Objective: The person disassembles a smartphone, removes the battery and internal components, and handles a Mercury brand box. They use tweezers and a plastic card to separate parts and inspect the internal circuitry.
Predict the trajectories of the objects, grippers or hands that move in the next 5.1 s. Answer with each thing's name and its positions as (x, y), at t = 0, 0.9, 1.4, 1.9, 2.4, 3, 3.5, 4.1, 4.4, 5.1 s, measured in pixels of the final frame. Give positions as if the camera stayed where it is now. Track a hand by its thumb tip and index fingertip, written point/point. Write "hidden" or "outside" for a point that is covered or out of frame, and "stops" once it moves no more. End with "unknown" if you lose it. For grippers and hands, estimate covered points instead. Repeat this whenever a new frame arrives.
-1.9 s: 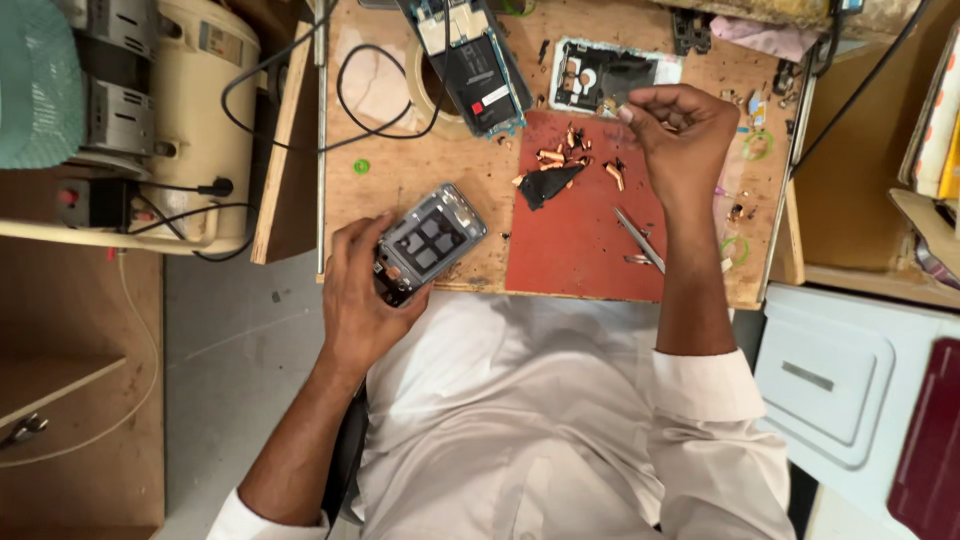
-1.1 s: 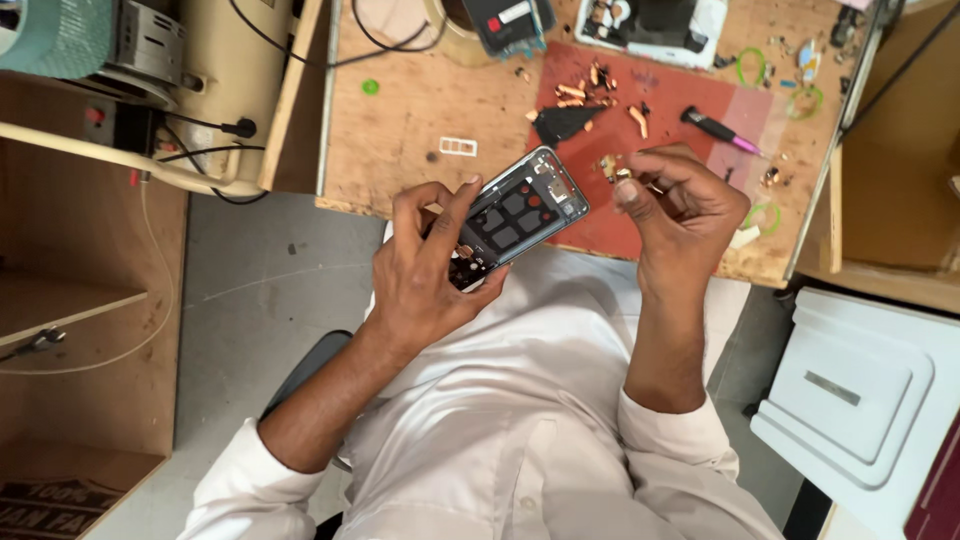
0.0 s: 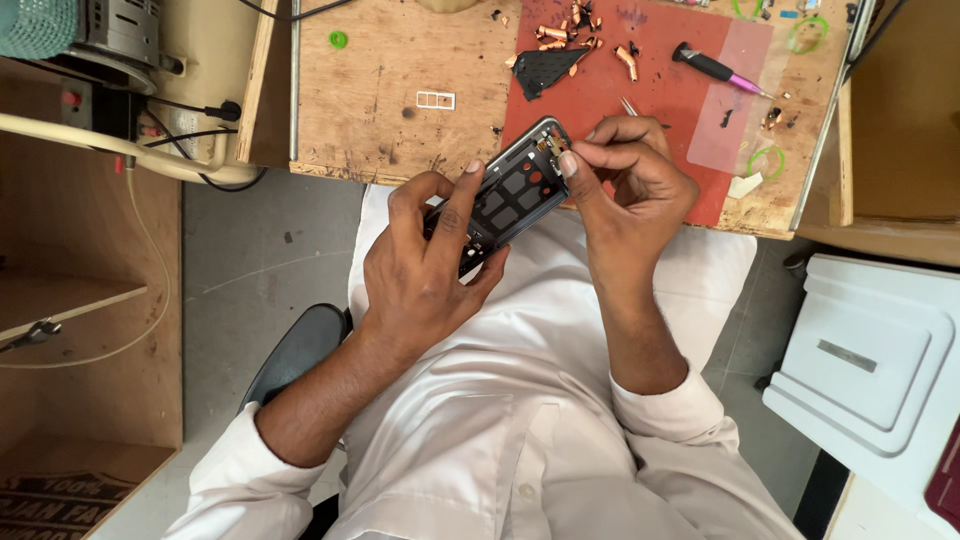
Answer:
gray smartphone midframe: (502, 195) (508, 195) (504, 193) (505, 194) (506, 192) (495, 192) (500, 181) (512, 194) (572, 58) (516, 88)
small gold flex-cable component: (555, 145) (570, 146) (555, 150) (550, 153) (549, 153) (681, 98) hidden hidden hidden hidden
left hand: (499, 250)/(473, 163) (496, 243)/(474, 161) (495, 242)/(475, 161) (493, 239)/(478, 165) (494, 238)/(479, 164) (489, 238)/(465, 157) (490, 234)/(461, 148) (480, 234)/(471, 158) (450, 90)/(467, 1) (443, 66)/(552, 41)
right hand: (564, 157)/(578, 149) (585, 154)/(596, 136) (571, 163)/(585, 139) (570, 159)/(575, 147) (569, 159)/(574, 146) (688, 107)/(700, 84) unknown

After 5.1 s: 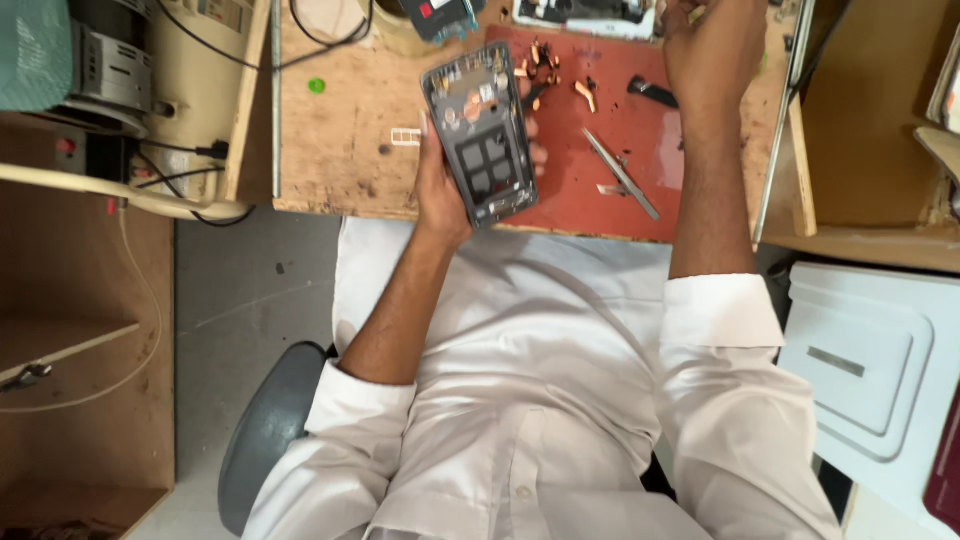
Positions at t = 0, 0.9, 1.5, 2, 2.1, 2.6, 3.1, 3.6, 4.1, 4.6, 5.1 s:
gray smartphone midframe: (482, 135) (468, 152) (465, 154) (461, 158) (461, 156) (463, 161) (463, 174) (417, 203) (417, 206) (428, 205) (439, 209)
small gold flex-cable component: hidden (581, 137) (597, 150) (558, 177) (562, 175) (549, 183) stops
blue L-shaped phone motherboard: (466, 19) (466, 19) (466, 19) (466, 19) (466, 19) (466, 19) (466, 19) (468, 30) (531, 54) (490, 148) (524, 125)
left hand: (414, 119)/(512, 93) (407, 135)/(505, 113) (402, 136)/(501, 110) (393, 139)/(499, 111) (393, 138)/(500, 111) (396, 140)/(505, 116) (397, 169)/(483, 129) (420, 200)/(433, 161) (432, 189)/(432, 160) (423, 161)/(442, 167) (436, 175)/(427, 149)
right hand: (674, 11)/(682, 9) (582, 148)/(586, 135) (609, 146)/(611, 128) (574, 168)/(574, 157) (578, 162)/(582, 150) (590, 137)/(598, 151) (563, 115)/(566, 102) (490, 23)/(507, 11) (568, 107)/(550, 37) (559, 233)/(524, 188) (598, 204)/(578, 159)

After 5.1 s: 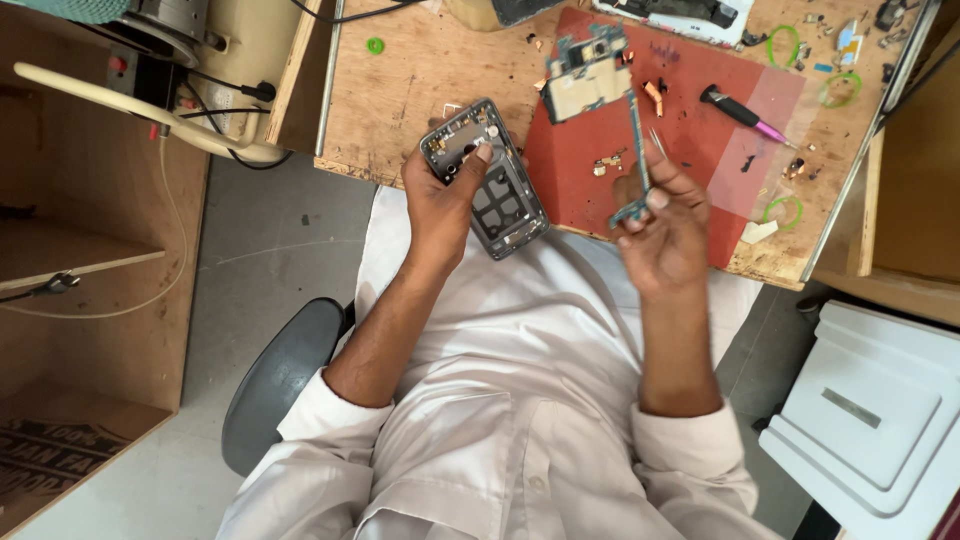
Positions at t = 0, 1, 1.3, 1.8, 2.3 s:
gray smartphone midframe: (485, 179) (538, 197) stops
blue L-shaped phone motherboard: (603, 99) (689, 160) (682, 160) stops
left hand: (487, 142)/(481, 113) (529, 155)/(522, 131) stops
right hand: (653, 196)/(639, 146) (719, 238)/(724, 203) (712, 238)/(717, 203) stops

